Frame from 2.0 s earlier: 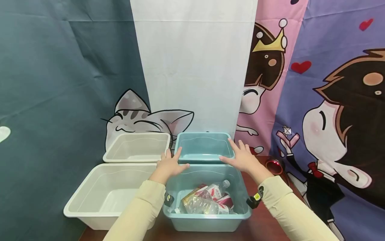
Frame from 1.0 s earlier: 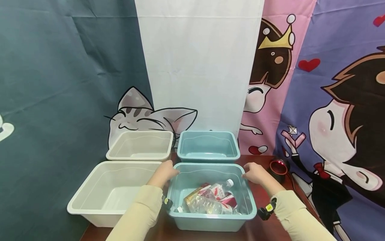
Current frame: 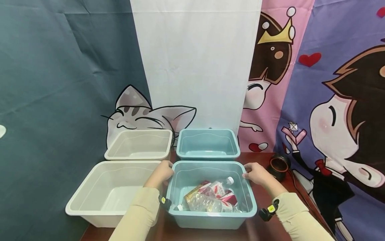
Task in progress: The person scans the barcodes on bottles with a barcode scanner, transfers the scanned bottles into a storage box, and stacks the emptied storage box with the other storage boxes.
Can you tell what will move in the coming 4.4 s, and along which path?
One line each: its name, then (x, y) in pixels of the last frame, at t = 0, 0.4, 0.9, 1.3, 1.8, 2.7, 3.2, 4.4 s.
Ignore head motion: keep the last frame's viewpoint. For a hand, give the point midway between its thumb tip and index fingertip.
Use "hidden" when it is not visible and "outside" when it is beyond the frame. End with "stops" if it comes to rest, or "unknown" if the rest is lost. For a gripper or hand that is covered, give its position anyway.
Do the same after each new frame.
clear plastic bottle with red and white label: (215, 189) (215, 189) (215, 189) (215, 189) (215, 189) (213, 189) (212, 189) (204, 177)
right hand: (243, 174) (243, 173) (241, 167) (227, 161) (215, 173) (217, 189) (216, 191) (211, 179)

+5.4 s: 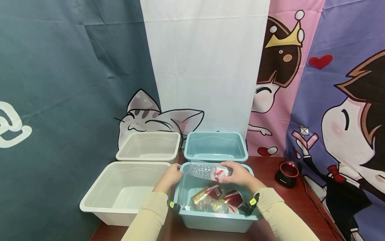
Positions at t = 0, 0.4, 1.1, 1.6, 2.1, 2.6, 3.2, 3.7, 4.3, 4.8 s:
clear plastic bottle with red and white label: (210, 171) (211, 168) (211, 166) (212, 166) (212, 165) (211, 162) (211, 157) (213, 156) (215, 156) (220, 159)
left hand: (181, 170) (185, 163) (198, 158) (198, 159) (198, 159) (195, 156) (192, 155) (195, 157) stops
right hand: (218, 174) (220, 173) (219, 171) (220, 171) (220, 170) (226, 160) (231, 155) (228, 153) (225, 154) (229, 153)

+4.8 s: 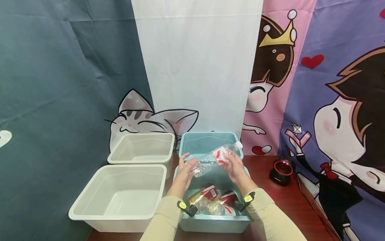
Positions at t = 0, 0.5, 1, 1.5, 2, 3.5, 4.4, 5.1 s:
clear plastic bottle with red and white label: (215, 159) (217, 164) (213, 168) (212, 170) (212, 170) (214, 168) (214, 169) (225, 157)
left hand: (192, 157) (202, 163) (208, 170) (209, 173) (210, 175) (185, 160) (176, 170) (176, 170)
right hand: (225, 153) (222, 155) (216, 158) (216, 157) (219, 154) (218, 156) (218, 157) (233, 144)

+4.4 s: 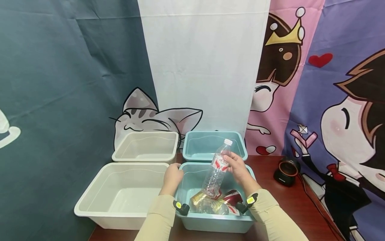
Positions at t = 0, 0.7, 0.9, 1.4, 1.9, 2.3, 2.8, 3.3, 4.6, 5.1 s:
clear plastic bottle with red and white label: (218, 169) (230, 156) (239, 152) (260, 150) (278, 158) (283, 167) (284, 173) (283, 176) (284, 175) (286, 164)
right hand: (222, 156) (238, 144) (249, 139) (269, 139) (289, 147) (294, 158) (295, 167) (299, 172) (302, 173) (302, 163)

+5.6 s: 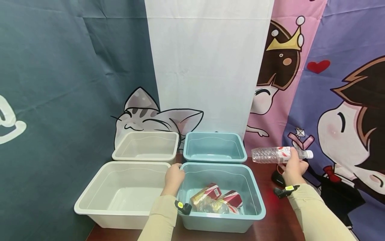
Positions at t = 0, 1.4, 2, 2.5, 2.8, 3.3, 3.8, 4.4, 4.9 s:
clear plastic bottle with red and white label: (280, 155) (237, 142) (220, 143) (207, 143) (197, 142) (188, 143) (181, 145) (161, 156) (161, 156)
right hand: (296, 153) (249, 139) (231, 140) (217, 141) (208, 139) (197, 139) (194, 140) (196, 138) (198, 138)

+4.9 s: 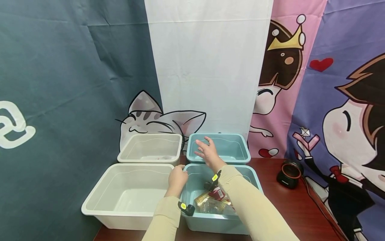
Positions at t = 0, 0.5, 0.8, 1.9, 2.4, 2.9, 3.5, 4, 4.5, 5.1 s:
clear plastic bottle with red and white label: (221, 208) (221, 208) (221, 208) (221, 208) (221, 208) (221, 207) (220, 205) (218, 192) (217, 185) (214, 172)
left hand: (185, 170) (185, 170) (185, 170) (185, 170) (184, 170) (185, 170) (185, 170) (184, 166) (190, 160) (207, 168)
right hand: (200, 139) (203, 138) (207, 138) (207, 185) (208, 202) (209, 210) (209, 200) (210, 180) (213, 167) (222, 153)

